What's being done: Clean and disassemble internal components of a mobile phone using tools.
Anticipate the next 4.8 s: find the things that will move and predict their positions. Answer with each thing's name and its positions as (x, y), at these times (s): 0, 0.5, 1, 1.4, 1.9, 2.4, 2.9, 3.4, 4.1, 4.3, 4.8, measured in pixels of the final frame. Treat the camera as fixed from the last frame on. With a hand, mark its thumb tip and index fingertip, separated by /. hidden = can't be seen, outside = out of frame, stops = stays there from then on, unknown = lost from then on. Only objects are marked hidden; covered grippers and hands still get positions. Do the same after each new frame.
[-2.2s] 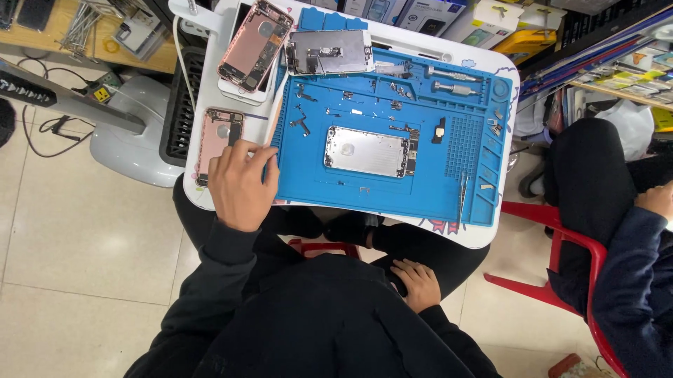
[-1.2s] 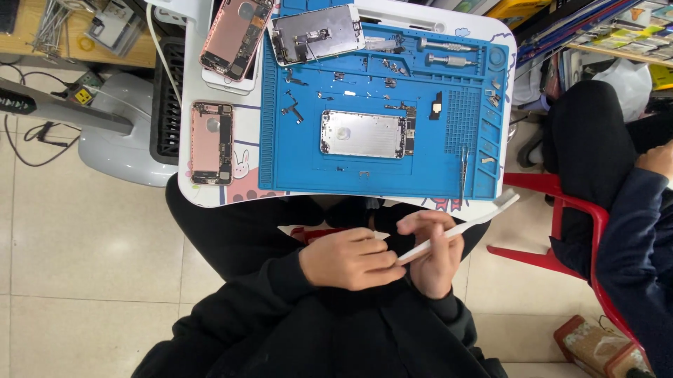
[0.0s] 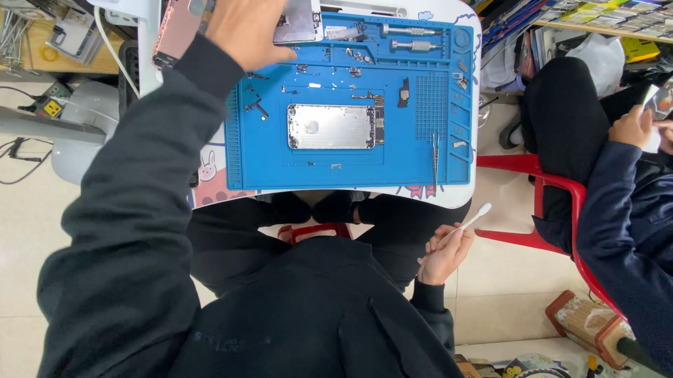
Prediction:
white toothbrush: (459, 231) (469, 228) (452, 230) (436, 207) (404, 200) (375, 207) (370, 198) (354, 200) (375, 206) (376, 205) (363, 200)
silver phone back housing: (331, 127) (331, 127) (335, 136) (341, 142) (342, 244) (329, 235) (331, 219) (331, 219) (341, 227) (336, 227) (326, 221)
left hand: (288, 45)/(280, 11) (331, 159)/(338, 125) (335, 159)/(343, 115) (349, 147)/(351, 131) (346, 236)/(351, 222) (331, 212)/(330, 188) (337, 205)/(330, 177) (339, 207)/(324, 211) (352, 219)/(341, 184) (344, 216)/(337, 188) (337, 213)/(327, 185)
right hand: (462, 231)/(455, 224) (473, 229)/(468, 221) (454, 231)/(448, 224) (427, 209)/(421, 198) (382, 198)/(377, 197) (382, 209)/(379, 207) (379, 194)/(378, 197) (367, 195)/(365, 194) (382, 202)/(383, 202) (387, 202)/(388, 201) (370, 199)/(375, 198)

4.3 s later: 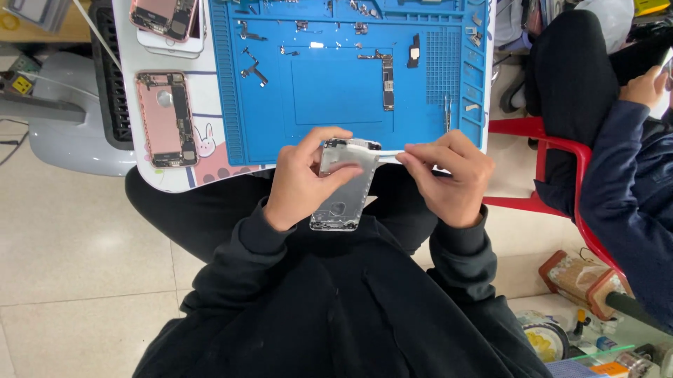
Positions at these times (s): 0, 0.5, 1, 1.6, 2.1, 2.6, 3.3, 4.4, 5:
white toothbrush: (391, 153) (377, 148) (375, 156) (376, 155) (389, 162) (389, 170) (376, 160) (394, 153) (392, 155)
left hand: (356, 167)/(348, 136) (348, 164)/(337, 132) (356, 165)/(353, 146) (346, 165)/(347, 163) (351, 173)/(358, 143) (359, 170)/(360, 152) (357, 166)/(354, 146) (349, 160)/(343, 136) (342, 159)/(337, 138)
right hand: (403, 150)/(405, 148) (385, 147)/(390, 145) (386, 151)/(392, 150) (383, 150)/(388, 151) (397, 161)/(403, 161) (393, 167)/(397, 168) (381, 159)/(384, 154) (406, 150)/(407, 148) (404, 153)/(407, 150)

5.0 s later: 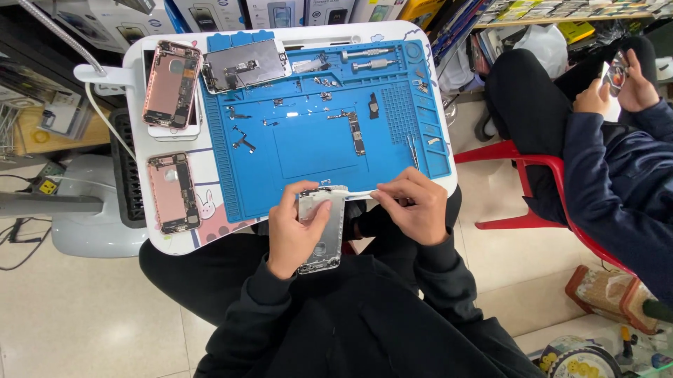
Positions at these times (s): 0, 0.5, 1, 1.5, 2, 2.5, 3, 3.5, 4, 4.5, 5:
white toothbrush: (366, 193) (357, 214) (388, 247) (380, 271) (341, 256) (344, 237) (369, 159) (372, 142) (361, 146) (355, 151) (374, 138)
silver phone back housing: (321, 230) (332, 249) (344, 282) (350, 304) (310, 302) (317, 276) (331, 192) (333, 176) (313, 184) (330, 182) (322, 171)
left hand: (325, 203)/(318, 186) (341, 223)/(334, 206) (351, 255)/(342, 241) (357, 279)/(348, 263) (312, 277)/(296, 259) (320, 253)/(308, 238) (333, 160)/(328, 151) (336, 141)/(330, 128) (314, 155)/(304, 139) (335, 159)/(328, 138) (325, 147)/(317, 127)
right hand: (376, 190)/(377, 187) (363, 213)/(365, 211) (394, 244)/(396, 242) (385, 268)/(387, 265) (344, 258)/(351, 251) (350, 234)/(351, 233) (378, 155)/(377, 157) (386, 140)/(377, 137) (373, 141)/(367, 139) (367, 146)/(360, 147) (382, 136)/(375, 133)

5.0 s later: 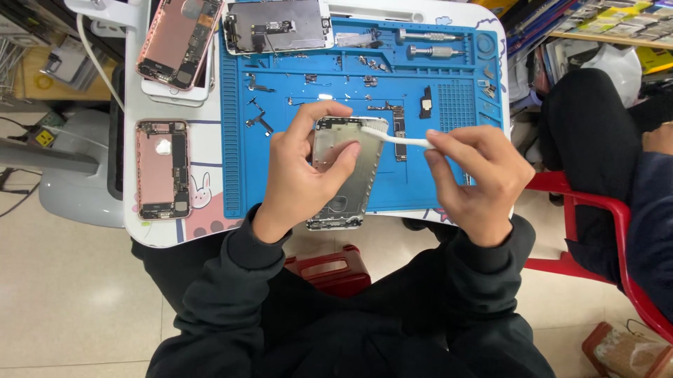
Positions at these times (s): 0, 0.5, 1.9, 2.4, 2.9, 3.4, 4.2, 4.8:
white toothbrush: (421, 142) (422, 150) (402, 149) (390, 154) (386, 156) (384, 148) (383, 149) (390, 152)
silver phone back housing: (344, 173) (342, 177) (314, 168) (311, 158) (309, 154) (320, 130) (331, 147) (330, 147)
left hand: (354, 142)/(350, 112) (355, 149)/(354, 123) (327, 129)/(309, 166) (319, 120)/(304, 155) (316, 118)/(310, 138) (288, 128)/(288, 124) (333, 140)/(312, 84) (330, 145)/(313, 87)
right hand: (432, 141)/(425, 136) (431, 152)/(427, 144) (414, 147)/(404, 140) (401, 155)/(391, 149) (395, 156)/(386, 152) (394, 152)/(386, 139) (394, 160)/(391, 138) (397, 164)/(394, 141)

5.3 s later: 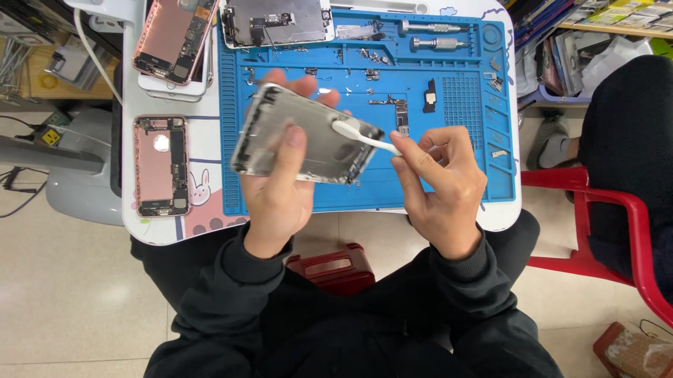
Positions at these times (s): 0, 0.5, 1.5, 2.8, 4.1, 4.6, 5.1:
white toothbrush: (389, 147) (380, 149) (387, 140) (355, 154) (347, 182) (352, 177) (358, 168)
silver phone back housing: (305, 135) (315, 147) (272, 125) (209, 105) (212, 121) (221, 121) (222, 120)
left hand: (302, 133)/(279, 74) (311, 142)/(291, 83) (251, 120)/(217, 61) (198, 153)/(271, 63) (190, 174)/(269, 81) (196, 177)/(275, 89) (194, 164)/(276, 92)
right hand: (399, 157)/(393, 134) (390, 158)/(386, 135) (398, 150)/(391, 128) (363, 160)/(366, 156) (353, 188)/(351, 182) (355, 184)/(361, 177) (359, 179)/(366, 168)

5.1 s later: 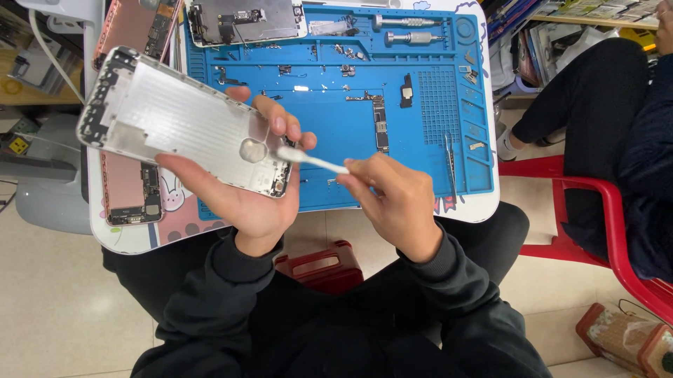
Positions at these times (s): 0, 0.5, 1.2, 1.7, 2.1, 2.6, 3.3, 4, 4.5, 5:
white toothbrush: (339, 169) (340, 162) (335, 173) (332, 177) (329, 175) (348, 148) (336, 158) (352, 148) (356, 150) (364, 154)
silver phone back housing: (189, 123) (191, 119) (189, 123) (184, 127) (188, 128) (195, 126) (190, 126) (204, 126) (209, 129) (221, 137)
left hand: (161, 170)/(248, 93) (167, 155)/(258, 91) (159, 165)/(247, 93) (156, 166)/(245, 94) (163, 169)/(249, 95) (174, 159)/(255, 102) (168, 166)/(252, 100) (184, 162)/(266, 98) (193, 161)/(273, 100) (216, 158)/(284, 105)
right hand: (339, 180)/(347, 168) (346, 169)/(350, 163) (333, 186)/(339, 178) (334, 183)/(340, 176) (330, 183)/(337, 176) (349, 154)/(357, 153) (342, 162)/(348, 159) (355, 153)/(361, 149) (358, 155)/(367, 158) (365, 160)/(375, 156)

